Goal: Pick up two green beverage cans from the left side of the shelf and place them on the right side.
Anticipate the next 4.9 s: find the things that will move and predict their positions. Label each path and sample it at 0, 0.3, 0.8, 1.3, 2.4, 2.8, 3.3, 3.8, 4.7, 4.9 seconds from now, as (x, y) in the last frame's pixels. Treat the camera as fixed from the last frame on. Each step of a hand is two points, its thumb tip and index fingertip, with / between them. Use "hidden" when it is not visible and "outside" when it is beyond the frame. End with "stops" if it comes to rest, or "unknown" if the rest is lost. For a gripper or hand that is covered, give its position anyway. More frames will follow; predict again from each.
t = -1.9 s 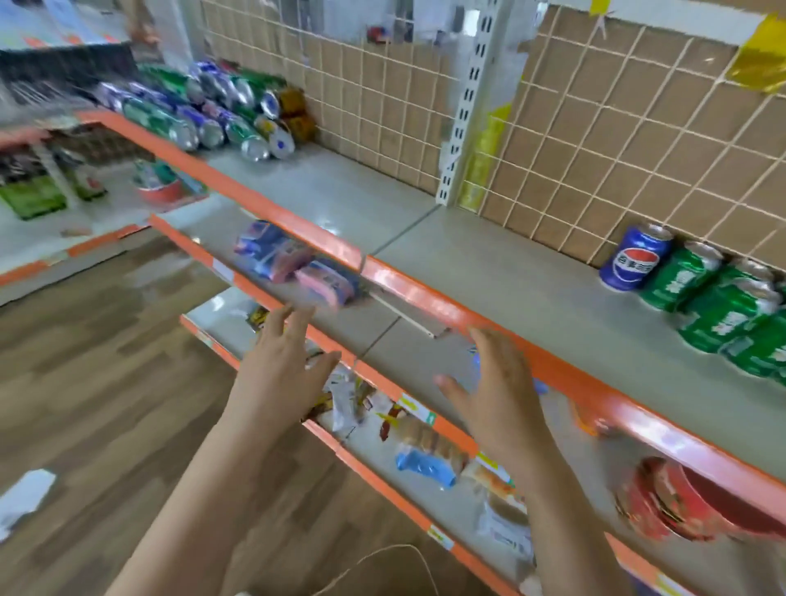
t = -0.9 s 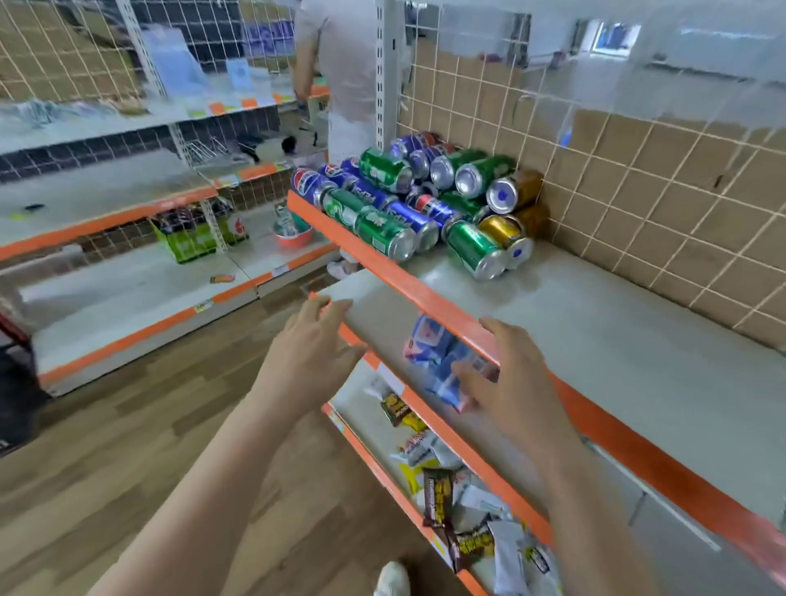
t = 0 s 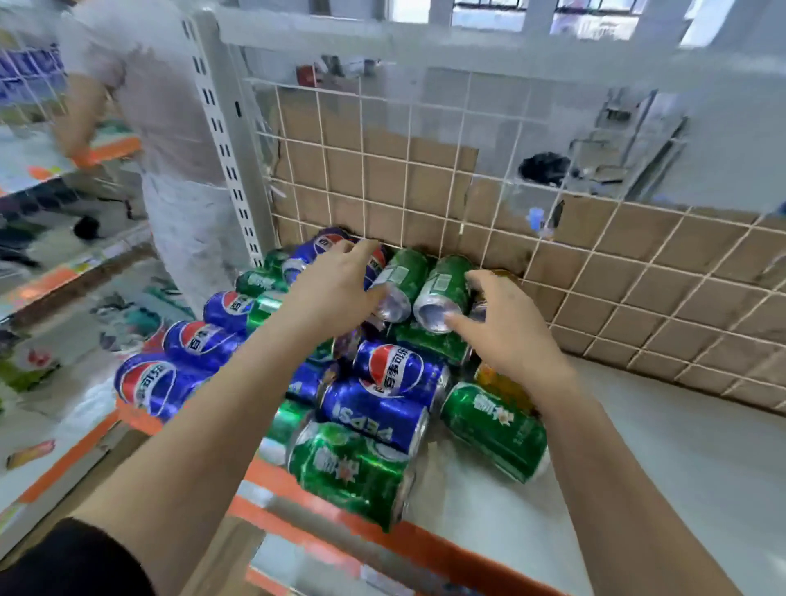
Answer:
green soda can: (399, 284) (400, 292) (397, 297) (389, 305) (518, 347) (712, 595) hidden hidden outside outside
green soda can: (443, 292) (442, 297) (448, 302) (457, 304) (598, 378) outside hidden hidden hidden hidden
left hand: (389, 282)/(376, 239) (414, 266)/(405, 241) (431, 278)/(418, 238) (426, 281)/(415, 247) (570, 338)/(570, 270) outside unknown
right hand: (443, 312)/(462, 275) (427, 269)/(462, 259) (433, 267)/(471, 254) (430, 266)/(476, 258) (571, 319)/(628, 321) outside unknown

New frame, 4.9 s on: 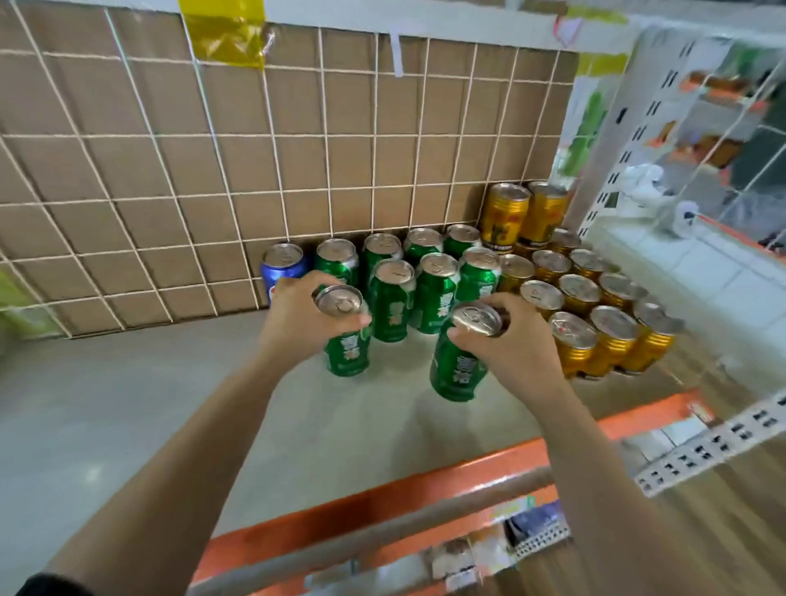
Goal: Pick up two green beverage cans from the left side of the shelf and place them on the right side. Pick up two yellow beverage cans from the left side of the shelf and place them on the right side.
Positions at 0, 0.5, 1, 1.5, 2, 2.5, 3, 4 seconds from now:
green soda can: (345, 332) (343, 311) stops
green soda can: (464, 353) (487, 318) (493, 316) (488, 322) stops
left hand: (369, 319)/(345, 295) (366, 292)/(339, 264) (364, 289)/(323, 259) (354, 328)/(307, 287) (176, 447)/(93, 415) outside outside outside
right hand: (448, 326)/(474, 301) (478, 308)/(479, 271) (490, 306)/(483, 260) (461, 315)/(461, 257) (232, 459)/(216, 390) outside outside outside

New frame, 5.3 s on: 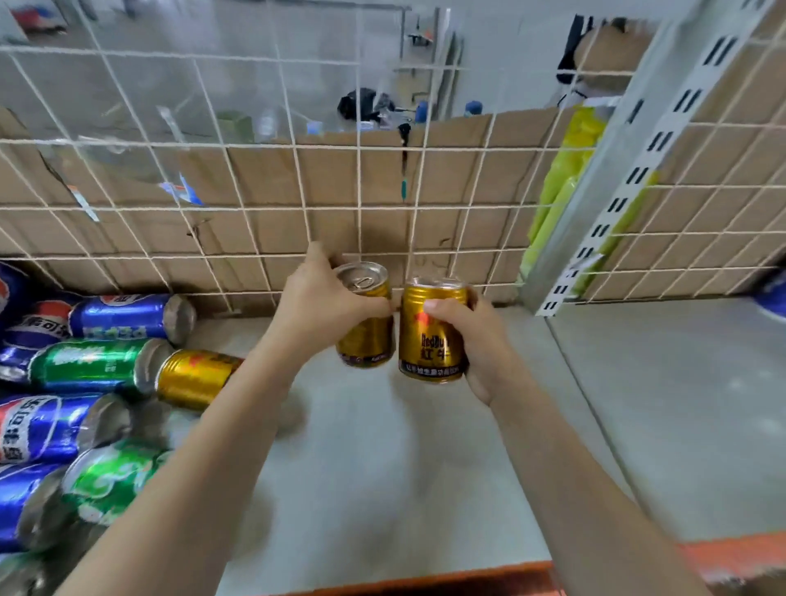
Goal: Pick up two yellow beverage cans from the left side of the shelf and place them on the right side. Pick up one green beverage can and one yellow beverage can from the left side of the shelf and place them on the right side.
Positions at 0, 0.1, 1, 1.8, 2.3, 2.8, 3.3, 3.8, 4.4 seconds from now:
gold Red Bull can: (434, 329) (477, 340) outside outside outside outside outside outside outside
gold Red Bull can: (365, 315) (411, 325) outside outside outside outside outside outside outside
left hand: (395, 299)/(349, 257) (449, 303)/(397, 262) outside outside outside outside outside outside outside
right hand: (415, 312)/(422, 288) (468, 319)/(473, 296) outside outside outside outside outside outside outside

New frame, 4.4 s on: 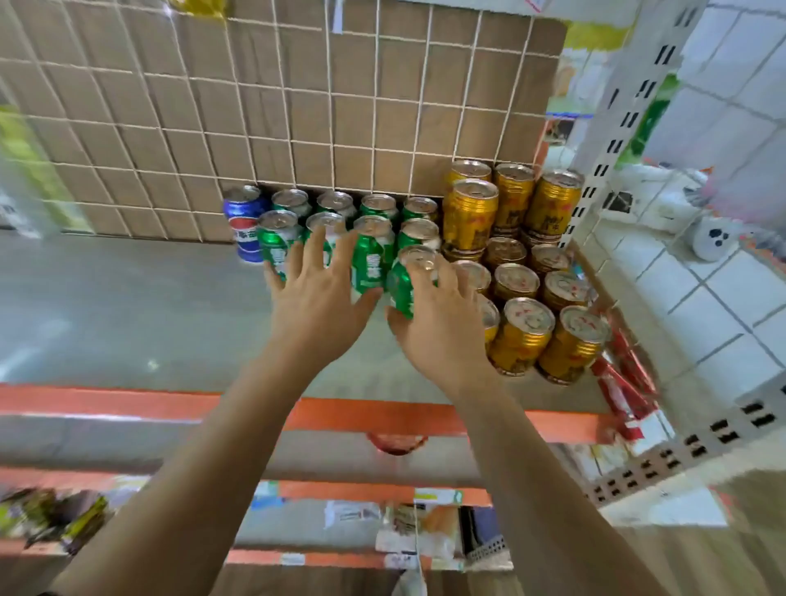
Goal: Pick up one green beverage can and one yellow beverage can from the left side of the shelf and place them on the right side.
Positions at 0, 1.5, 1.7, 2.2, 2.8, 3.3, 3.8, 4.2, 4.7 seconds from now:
left hand: (380, 282)/(351, 222) outside outside outside outside outside outside outside outside
right hand: (389, 302)/(410, 252) outside outside outside outside outside outside outside outside

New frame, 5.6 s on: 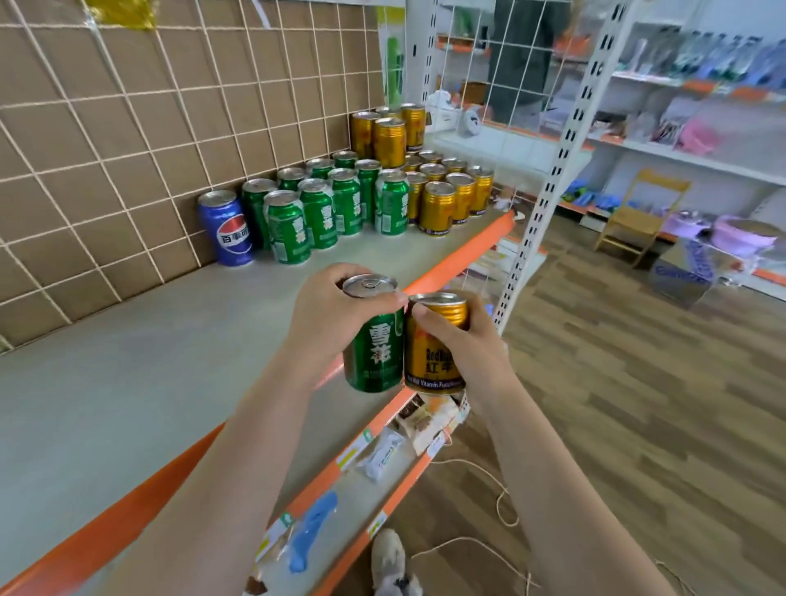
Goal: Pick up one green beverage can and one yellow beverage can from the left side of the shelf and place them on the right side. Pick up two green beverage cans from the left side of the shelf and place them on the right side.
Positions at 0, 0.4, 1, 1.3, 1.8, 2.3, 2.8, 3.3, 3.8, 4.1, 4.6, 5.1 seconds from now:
green soda can: (372, 333) (389, 226) (369, 205) (368, 217) stops
gold Red Bull can: (437, 342) (443, 230) (440, 156) (434, 147) (417, 137) (414, 140) (418, 138) (418, 138) hidden hidden hidden hidden
left hand: (407, 297)/(387, 279) (416, 195)/(391, 182) (391, 183)/(369, 170) (389, 197)/(358, 184) (386, 193)/(350, 177) (385, 195)/(345, 178) (389, 200)/(338, 179) (392, 286)/(339, 271) outside outside unknown
right hand: (415, 305)/(435, 297) (426, 204)/(439, 191) (427, 128)/(436, 120) (424, 123)/(427, 115) (407, 119)/(406, 107) (408, 122)/(410, 106) (421, 156)/(436, 115) (414, 253)/(407, 202) (405, 500)/(351, 431) outside/(246, 577) outside unknown

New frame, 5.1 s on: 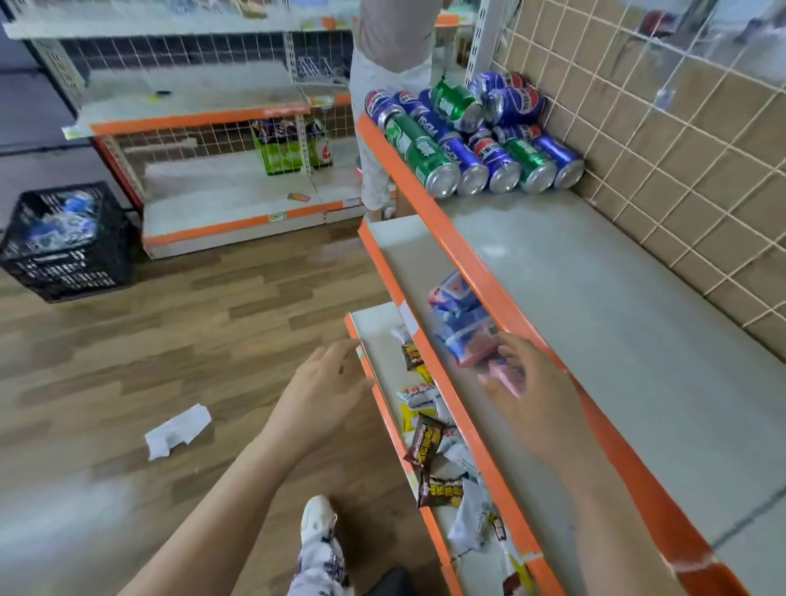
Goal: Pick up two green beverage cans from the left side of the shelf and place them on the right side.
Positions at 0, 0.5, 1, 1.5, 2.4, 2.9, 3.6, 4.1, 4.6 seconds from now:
green soda can: (457, 106) (457, 106) (457, 106) (457, 106) (469, 91) (446, 95) (452, 208) (564, 592) hidden
green soda can: (431, 167) (431, 167) (431, 167) (427, 163) (441, 150) (455, 153) (459, 291) outside hidden
left hand: (372, 372)/(361, 335) (333, 236)/(331, 218) (391, 122)/(393, 104) (443, 117)/(463, 86) (470, 105)/(493, 71) (469, 82)/(474, 72) (481, 208)/(506, 204) outside unknown
right hand: (472, 369)/(486, 347) (413, 237)/(419, 212) (441, 145)/(456, 129) (397, 149)/(430, 146) (418, 135)/(461, 114) (444, 129)/(482, 120) (487, 230)/(523, 251) outside unknown

